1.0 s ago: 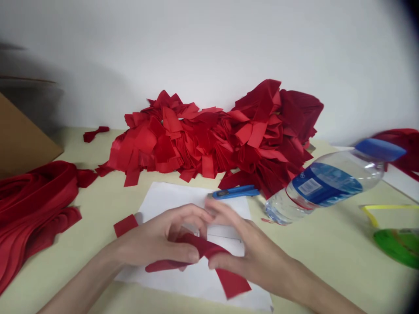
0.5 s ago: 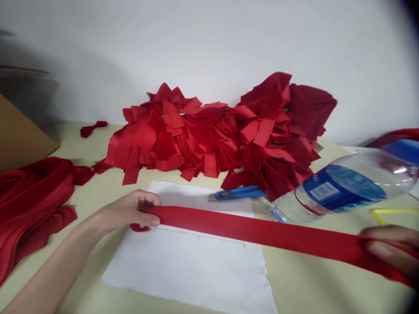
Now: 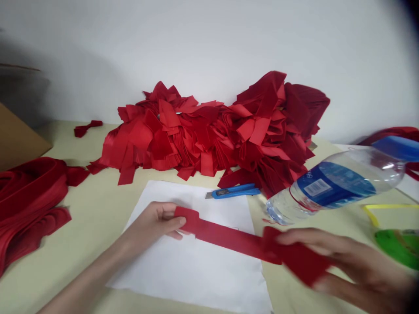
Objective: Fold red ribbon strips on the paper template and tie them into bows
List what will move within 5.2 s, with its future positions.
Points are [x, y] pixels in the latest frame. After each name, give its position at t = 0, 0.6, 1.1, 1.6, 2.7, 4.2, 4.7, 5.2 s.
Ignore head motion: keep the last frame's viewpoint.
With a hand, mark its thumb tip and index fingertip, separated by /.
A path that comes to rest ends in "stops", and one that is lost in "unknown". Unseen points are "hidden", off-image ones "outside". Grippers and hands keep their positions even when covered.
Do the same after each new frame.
red ribbon strip: [232, 240] [205, 245] [200, 217] [209, 213] [214, 211] [196, 241] [198, 227] [215, 236]
left hand: [188, 218]/[192, 223] [200, 256]/[216, 252] [161, 204]/[165, 202] [170, 205]/[161, 211] [173, 211]/[166, 214] [194, 247]/[183, 242] [146, 193]/[131, 206] [184, 236]/[194, 235]

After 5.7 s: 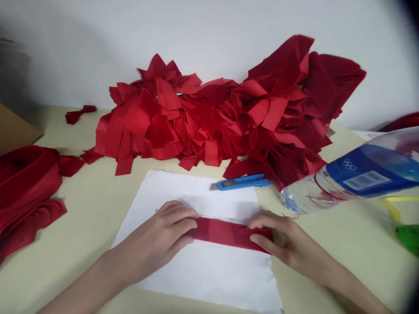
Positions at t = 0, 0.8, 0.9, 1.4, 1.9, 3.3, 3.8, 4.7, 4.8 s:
red ribbon strip: [219, 232] [211, 230] [211, 229] [211, 230] [200, 228] [201, 228] [199, 227] stops
left hand: [192, 234]/[199, 230] [221, 289]/[211, 235] [219, 283]/[210, 233] [218, 284]/[210, 232] [217, 270]/[202, 235] [189, 244]/[201, 231] [201, 255]/[198, 233] stops
right hand: [250, 233]/[246, 234] [252, 232]/[247, 233] [252, 232]/[247, 232] [253, 228]/[251, 232] [217, 221]/[210, 222] [249, 242]/[239, 237] [253, 242]/[245, 239] [253, 245]/[244, 237] [251, 247]/[243, 241]

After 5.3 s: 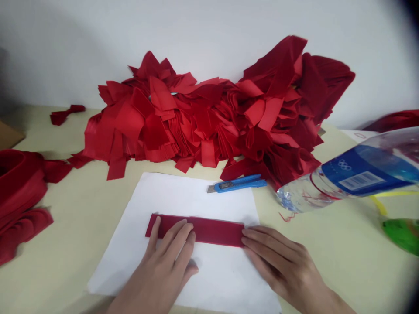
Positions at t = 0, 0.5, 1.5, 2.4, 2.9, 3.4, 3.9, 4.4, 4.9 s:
red ribbon strip: [196, 230] [196, 231] [193, 231] [196, 233] [199, 234] [199, 232] [205, 225] stops
left hand: [198, 260]/[196, 234] [189, 255]/[196, 238] [177, 237]/[194, 234] [178, 217]/[185, 229] [191, 222]/[195, 231] [192, 215]/[195, 232] [197, 246]/[204, 239] [195, 226]/[200, 240] [194, 217]/[197, 230]
right hand: [253, 247]/[241, 243] [252, 247]/[242, 242] [199, 224]/[192, 227] [199, 223]/[202, 222] [203, 221]/[204, 231] [203, 224]/[202, 225] [229, 243]/[229, 227] [213, 229]/[210, 238] [212, 219]/[210, 226]

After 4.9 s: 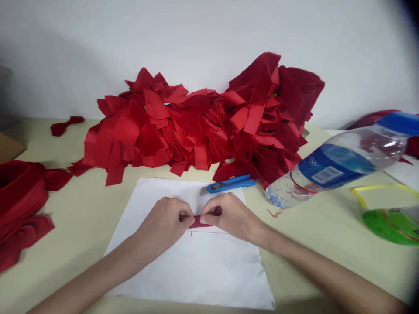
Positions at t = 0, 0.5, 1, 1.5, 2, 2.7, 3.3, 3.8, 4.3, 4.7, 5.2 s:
red ribbon strip: [197, 222] [197, 221] [196, 222] [195, 221] [195, 220] [195, 220] [197, 225] [199, 236] [197, 247] [195, 241] [197, 243]
left hand: [187, 216]/[191, 228] [188, 216]/[189, 223] [185, 217]/[184, 220] [187, 218]/[192, 221] [184, 233]/[190, 234] [183, 226]/[186, 235] [189, 223]/[186, 235] [194, 233]/[196, 240] [193, 247]/[193, 250] [193, 233]/[190, 251] [183, 259]/[194, 248]
right hand: [204, 217]/[202, 224] [202, 217]/[203, 216] [201, 217]/[203, 215] [204, 219]/[202, 224] [205, 230]/[205, 229] [203, 222]/[206, 225] [204, 219]/[205, 223] [209, 228]/[209, 237] [203, 240]/[199, 246] [200, 237]/[203, 236] [208, 243]/[210, 245]

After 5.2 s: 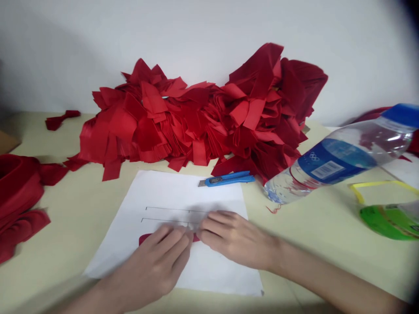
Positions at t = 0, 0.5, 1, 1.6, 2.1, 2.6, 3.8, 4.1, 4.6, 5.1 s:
red ribbon strip: [194, 237] [193, 239] [191, 234] [195, 234] [192, 216] [184, 215] [186, 214] stops
left hand: [180, 253]/[191, 242] [183, 254]/[191, 241] [181, 234]/[184, 246] [191, 229]/[190, 246] [152, 191]/[158, 181] [148, 199]/[150, 186] [181, 209]/[188, 216] [180, 209]/[181, 219] [180, 210]/[183, 219] [168, 221]/[186, 215]
right hand: [206, 237]/[208, 240] [204, 246]/[205, 244] [195, 237]/[201, 233] [197, 228]/[203, 229] [196, 216]/[199, 219] [192, 214]/[194, 220] [189, 210]/[190, 212] [221, 198]/[217, 199] [228, 213]/[223, 211] [226, 214]/[221, 210]

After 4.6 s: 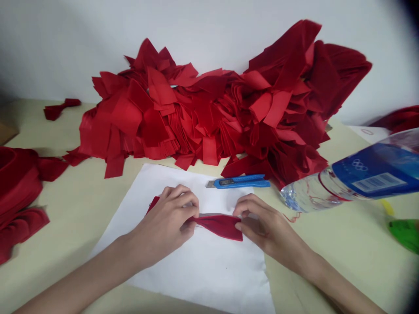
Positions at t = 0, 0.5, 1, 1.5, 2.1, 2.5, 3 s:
left hand: [190, 216]/[193, 227] [176, 227]/[195, 220] [191, 216]/[195, 223] stops
right hand: [242, 221]/[238, 219] [241, 222]/[235, 219] [239, 221]/[234, 218] [239, 220]/[234, 219] [239, 221]/[235, 219] [239, 221]/[236, 219] [199, 224]/[198, 223]

